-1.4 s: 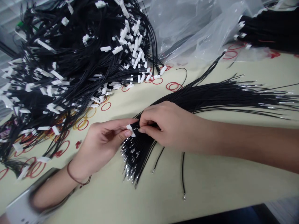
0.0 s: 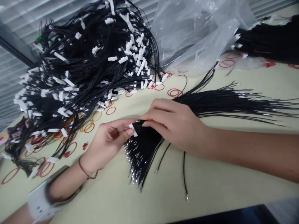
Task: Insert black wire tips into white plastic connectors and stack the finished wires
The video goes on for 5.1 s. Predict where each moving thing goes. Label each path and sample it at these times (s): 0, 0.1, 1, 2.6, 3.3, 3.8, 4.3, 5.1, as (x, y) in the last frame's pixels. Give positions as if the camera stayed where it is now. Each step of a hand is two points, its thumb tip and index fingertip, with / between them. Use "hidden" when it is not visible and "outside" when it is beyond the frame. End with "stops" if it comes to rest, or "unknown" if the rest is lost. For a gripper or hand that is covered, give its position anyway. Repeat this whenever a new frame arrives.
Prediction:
black wire harness with white connector: (134, 129) (135, 130) (138, 134) (150, 52) outside stops
single black wire with metal tip: (142, 123) (141, 127) (139, 134) hidden hidden hidden hidden hidden
left hand: (135, 130)/(142, 121) (135, 131)/(141, 122) (138, 137)/(145, 126) (207, 125)/(180, 90) (184, 111)/(175, 95) (190, 115)/(165, 97) (180, 149)/(161, 109) (75, 106)/(97, 103)
right hand: (148, 119)/(145, 123) (149, 123)/(146, 127) (146, 129)/(143, 135) (162, 38)/(173, 41) unknown

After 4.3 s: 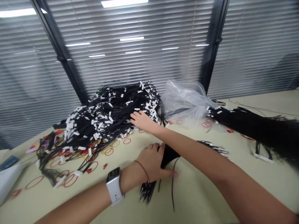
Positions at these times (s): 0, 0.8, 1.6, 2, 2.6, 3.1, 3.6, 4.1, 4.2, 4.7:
black wire harness with white connector: hidden (104, 73) (133, 148) (137, 154) (138, 158) (138, 158) (138, 158) (139, 160) stops
left hand: (177, 176)/(167, 146) (121, 135)/(128, 134) (136, 150)/(137, 152) (140, 158)/(142, 154) (141, 161)/(144, 158) (141, 162)/(145, 158) (141, 162)/(144, 157) (142, 163)/(145, 161) stops
right hand: (132, 125)/(130, 120) (142, 84)/(138, 85) (152, 157)/(151, 157) (154, 162)/(153, 166) (152, 155)/(151, 158) (154, 158)/(154, 161) (154, 159)/(154, 163) stops

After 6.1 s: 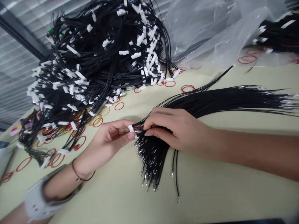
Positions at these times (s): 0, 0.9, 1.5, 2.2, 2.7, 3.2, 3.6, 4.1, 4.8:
black wire harness with white connector: (132, 129) (133, 129) (134, 133) (133, 132) (133, 134) (134, 135) (135, 132) (134, 131) (136, 133)
left hand: (138, 133)/(143, 131) (140, 134)/(145, 129) (140, 138)/(146, 136) (138, 136)/(143, 134) (138, 138)/(145, 133) (139, 140)/(144, 139) (140, 137)/(145, 134) (141, 136)/(147, 128) (141, 137)/(148, 130)
right hand: (148, 131)/(147, 132) (155, 126)/(147, 123) (149, 135)/(147, 136) (153, 132)/(156, 134) (151, 131)/(154, 138) (152, 134)/(153, 139) (154, 122)/(142, 122) (156, 132)/(144, 131) (154, 132)/(148, 119)

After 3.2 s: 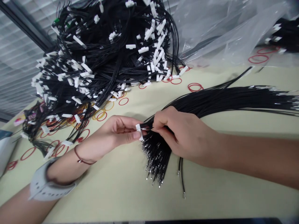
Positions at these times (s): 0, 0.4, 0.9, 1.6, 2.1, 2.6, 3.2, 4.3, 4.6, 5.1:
black wire harness with white connector: (139, 129) (141, 126) (140, 125) (141, 127) (142, 127) (143, 128) (143, 129) (137, 122) stops
single black wire with metal tip: (149, 129) (150, 121) (150, 124) (152, 128) (153, 129) (152, 131) (151, 131) hidden hidden hidden
single black wire with metal tip: hidden hidden hidden hidden hidden hidden hidden hidden (159, 119) (158, 125)
left hand: (144, 135)/(150, 134) (146, 132)/(151, 128) (146, 130)/(153, 123) (147, 131)/(154, 125) (147, 133)/(152, 128) (148, 135)/(154, 127) (147, 136)/(150, 137) (143, 126)/(147, 119) stops
right hand: (159, 128)/(160, 133) (162, 116)/(150, 116) (162, 127)/(150, 126) (160, 127)/(155, 114) (162, 129)/(155, 114) (164, 131)/(152, 120) (164, 132)/(152, 128) (165, 121)/(165, 125) (166, 118)/(167, 122) (167, 121)/(170, 127)

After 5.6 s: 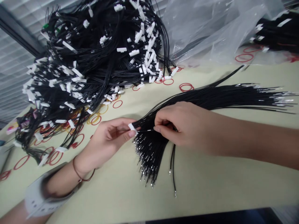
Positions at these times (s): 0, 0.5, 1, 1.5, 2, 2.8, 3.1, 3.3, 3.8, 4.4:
single black wire with metal tip: (152, 129) (151, 125) (151, 127) (144, 132) (143, 130) (141, 133) hidden hidden hidden hidden
right hand: (160, 125)/(167, 134) (159, 122)/(165, 129) (159, 124)/(164, 130) (150, 130)/(151, 134) (152, 126)/(152, 131) (150, 128)/(147, 133) (155, 131)/(152, 137) (163, 133)/(159, 141) (151, 123)/(154, 127) (151, 125)/(156, 132)

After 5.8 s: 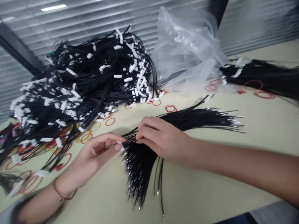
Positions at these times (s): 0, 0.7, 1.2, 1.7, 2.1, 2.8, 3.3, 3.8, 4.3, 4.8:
black wire harness with white connector: (121, 146) (115, 139) (117, 142) (121, 144) (121, 145) (123, 145) (122, 144) (123, 145) (124, 147) (126, 149)
single black wire with metal tip: hidden hidden (138, 153) (134, 142) (135, 140) (134, 143) (133, 135) (133, 141) (132, 142) (131, 145)
left hand: (122, 146)/(126, 141) (113, 139)/(116, 140) (119, 141)/(121, 145) (122, 145)/(124, 149) (123, 145)/(128, 147) (125, 147)/(130, 148) (124, 143)/(128, 148) (125, 145)/(129, 150) (126, 147)/(133, 146) (126, 151)/(135, 146)
right hand: (141, 136)/(138, 140) (147, 151)/(143, 157) (143, 149)/(144, 156) (140, 140)/(140, 145) (142, 138)/(142, 143) (139, 140)/(141, 146) (141, 133)/(140, 139) (137, 140)/(140, 144) (137, 141)/(139, 146) (137, 144)/(140, 147)

